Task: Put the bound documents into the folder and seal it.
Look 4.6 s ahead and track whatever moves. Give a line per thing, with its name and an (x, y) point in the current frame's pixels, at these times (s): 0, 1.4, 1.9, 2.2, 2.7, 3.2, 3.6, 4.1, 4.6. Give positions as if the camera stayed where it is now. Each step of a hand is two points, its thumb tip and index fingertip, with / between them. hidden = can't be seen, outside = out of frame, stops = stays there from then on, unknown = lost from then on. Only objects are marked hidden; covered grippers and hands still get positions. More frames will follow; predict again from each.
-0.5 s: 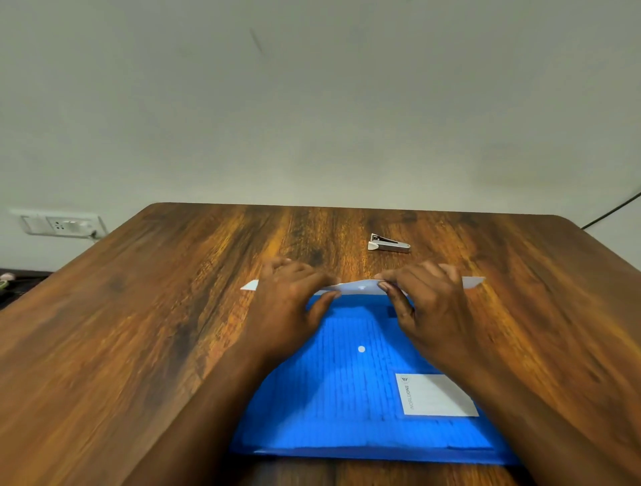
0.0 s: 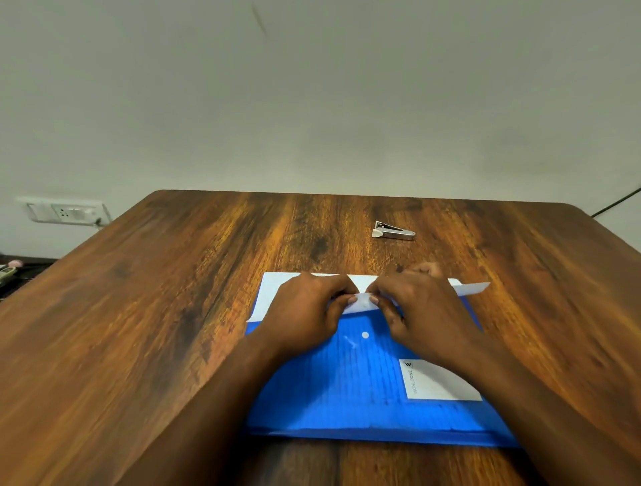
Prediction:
blue plastic folder with white flap: (368, 346) (366, 352) (366, 352) (367, 353) (367, 353) (367, 353) (364, 348) (323, 301) (288, 235)
left hand: (352, 295)/(355, 296) (349, 326)/(360, 330) (351, 337)/(362, 338) (351, 340)/(363, 340) (324, 319)/(306, 288) (301, 321)/(259, 310) (293, 314)/(253, 311) (248, 280)/(227, 257) (227, 221)/(213, 208)
right hand: (375, 300)/(373, 299) (377, 337)/(368, 337) (378, 348)/(366, 342) (378, 352)/(370, 341) (383, 325)/(399, 292) (409, 335)/(443, 296) (412, 329)/(439, 297) (406, 283)/(412, 267) (358, 229)/(366, 218)

